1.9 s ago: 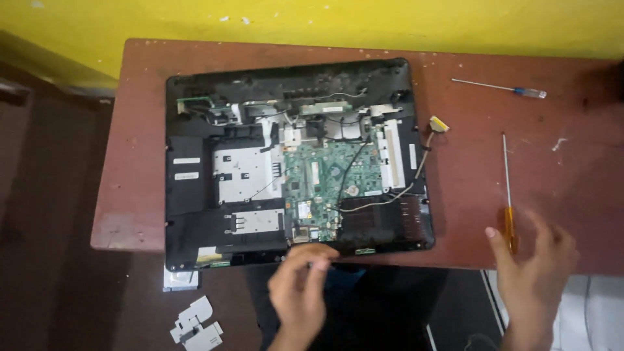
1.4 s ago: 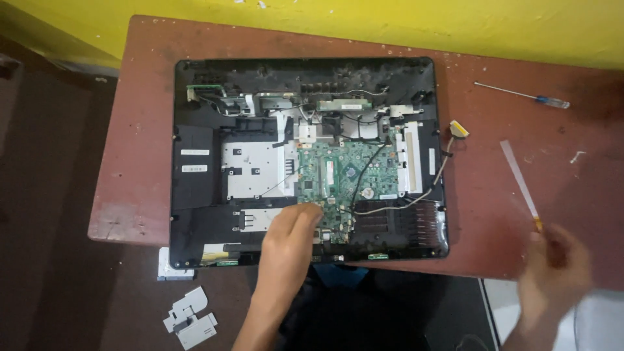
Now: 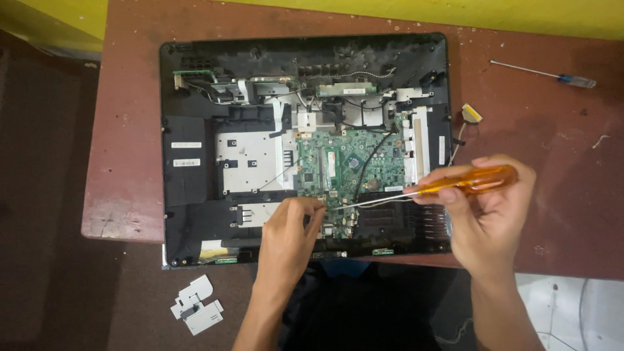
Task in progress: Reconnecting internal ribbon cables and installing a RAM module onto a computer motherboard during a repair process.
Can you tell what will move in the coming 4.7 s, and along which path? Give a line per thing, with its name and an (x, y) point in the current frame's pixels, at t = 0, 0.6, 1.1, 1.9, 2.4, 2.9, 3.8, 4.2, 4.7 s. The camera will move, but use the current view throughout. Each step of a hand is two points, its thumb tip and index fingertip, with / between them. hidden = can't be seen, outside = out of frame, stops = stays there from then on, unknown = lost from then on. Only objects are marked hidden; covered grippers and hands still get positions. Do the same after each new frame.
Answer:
orange-handled screwdriver: (429, 188) (413, 188) (379, 202) (381, 196) (378, 194) (392, 180) (407, 182) (411, 182) (403, 186)
left hand: (319, 213)/(311, 216) (322, 213)/(313, 216) (320, 208)/(314, 211) (325, 213)/(311, 217) (325, 211)/(311, 218) (325, 211)/(308, 215) (325, 209)/(322, 201) stops
right hand: (447, 187)/(477, 165) (418, 194)/(442, 155) (379, 215)/(368, 165) (380, 206)/(373, 161) (377, 206)/(373, 162) (390, 188)/(392, 144) (412, 184)/(435, 136) (414, 182)/(442, 137) (410, 192)/(425, 141)

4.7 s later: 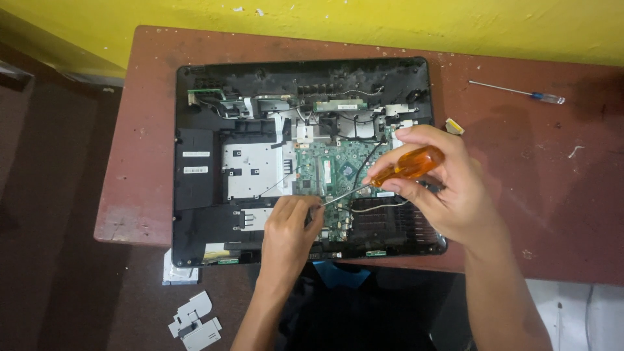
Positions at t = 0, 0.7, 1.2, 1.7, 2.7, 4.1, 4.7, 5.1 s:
orange-handled screwdriver: (384, 175) (356, 251) (361, 224) (353, 207) (362, 190) (369, 186) (382, 186) (422, 187)
left hand: (320, 210)/(317, 206) (313, 208)/(316, 211) (312, 207)/(312, 207) (315, 206)/(312, 207) (321, 217)/(319, 205) (321, 214)/(315, 204) (315, 213)/(315, 209) (316, 224)/(317, 219)
right hand: (391, 182)/(399, 136) (355, 235)/(340, 221) (360, 233)/(350, 189) (355, 216)/(339, 169) (360, 204)/(352, 158) (368, 194)/(365, 144) (382, 189)/(393, 137) (437, 181)/(476, 128)

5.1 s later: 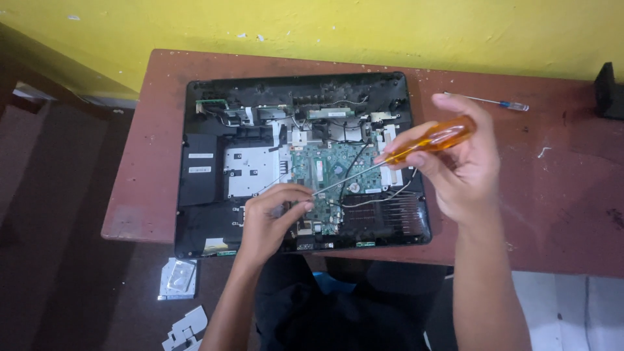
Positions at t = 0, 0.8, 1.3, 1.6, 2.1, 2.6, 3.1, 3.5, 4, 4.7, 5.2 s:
orange-handled screwdriver: (398, 156) (398, 161) (372, 178) (379, 216) (387, 232) (399, 246) (388, 239) (389, 259) (374, 233) (359, 204) (352, 178)
left hand: (312, 205)/(313, 201) (312, 207)/(312, 204) (301, 216)/(302, 214) (303, 229)/(301, 221) (302, 223)/(299, 216) (299, 218)/(298, 217) (294, 203)/(293, 202) (301, 199)/(302, 203) (313, 206)/(315, 201) (317, 203)/(317, 196) (318, 198)/(316, 192)
right hand: (410, 152)/(434, 103) (413, 159)/(435, 108) (382, 185)/(378, 128) (387, 225)/(368, 212) (418, 256)/(408, 213) (438, 244)/(405, 245) (426, 228)/(388, 240) (406, 283)/(377, 250) (378, 271)/(390, 223) (367, 220)/(366, 194) (357, 189)/(351, 163)

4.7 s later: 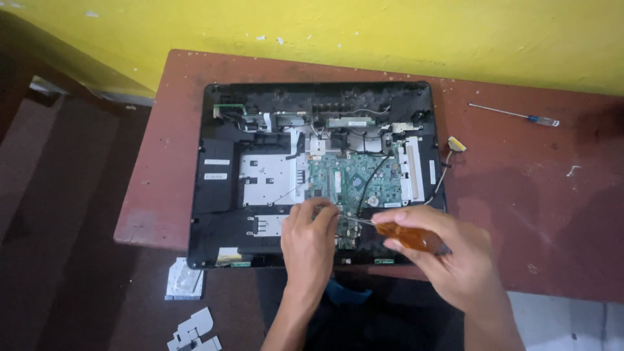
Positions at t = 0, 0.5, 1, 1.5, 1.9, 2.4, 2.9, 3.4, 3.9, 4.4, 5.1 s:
orange-handled screwdriver: (388, 229) (381, 202) (371, 194) (374, 190) (370, 186) (362, 184) (357, 183) (359, 182) (363, 188) (356, 182) (364, 175)
left hand: (335, 216)/(336, 210) (336, 211)/(334, 206) (323, 210)/(324, 207) (334, 218)/(332, 207) (332, 217)/(333, 204) (332, 218)/(333, 205) (334, 219)/(332, 207) (333, 216)/(332, 208) (329, 211)/(331, 208) stops
right hand: (396, 246)/(396, 219) (386, 213)/(381, 187) (371, 207)/(364, 180) (371, 202)/(367, 176) (365, 201)/(359, 175) (355, 201)/(347, 172) (348, 201)/(341, 171) (352, 200)/(348, 176) (358, 205)/(354, 175) (348, 200)/(345, 173) (355, 192)/(351, 164)

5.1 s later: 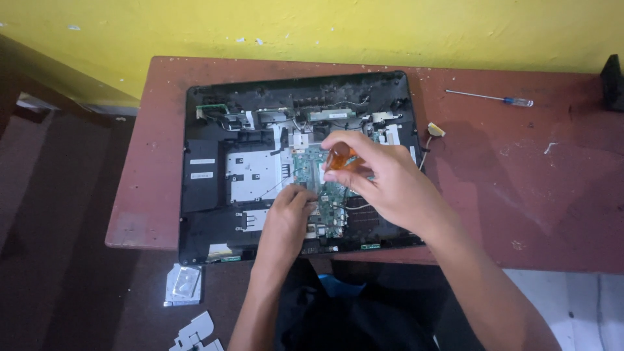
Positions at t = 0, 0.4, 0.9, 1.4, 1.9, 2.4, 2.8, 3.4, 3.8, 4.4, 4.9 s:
orange-handled screwdriver: (337, 161) (335, 165) (341, 178) (318, 177) (319, 164) (303, 185) (303, 180) (315, 183) (312, 188) (315, 191) (321, 186)
right hand: (329, 178)/(324, 151) (327, 184)/(320, 154) (321, 194)/(335, 168) (314, 187)/(293, 156) (293, 171)/(285, 142) (294, 197)/(276, 165) (287, 194)/(277, 157) (300, 193)/(286, 161) (301, 192)/(288, 169) (301, 197)/(284, 176) (305, 202)/(278, 184)

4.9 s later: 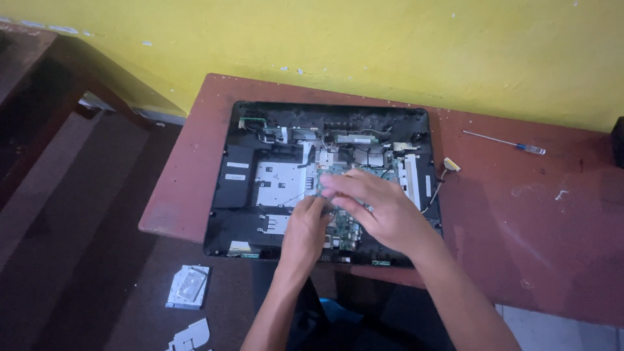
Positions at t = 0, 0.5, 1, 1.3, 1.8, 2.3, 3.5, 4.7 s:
right hand: (338, 201)/(320, 179) (357, 191)/(329, 168) (355, 191)/(342, 155) (337, 196)/(334, 170) (333, 196)/(324, 174) (339, 199)/(323, 175) (336, 195)/(336, 166) (338, 199)/(334, 170)

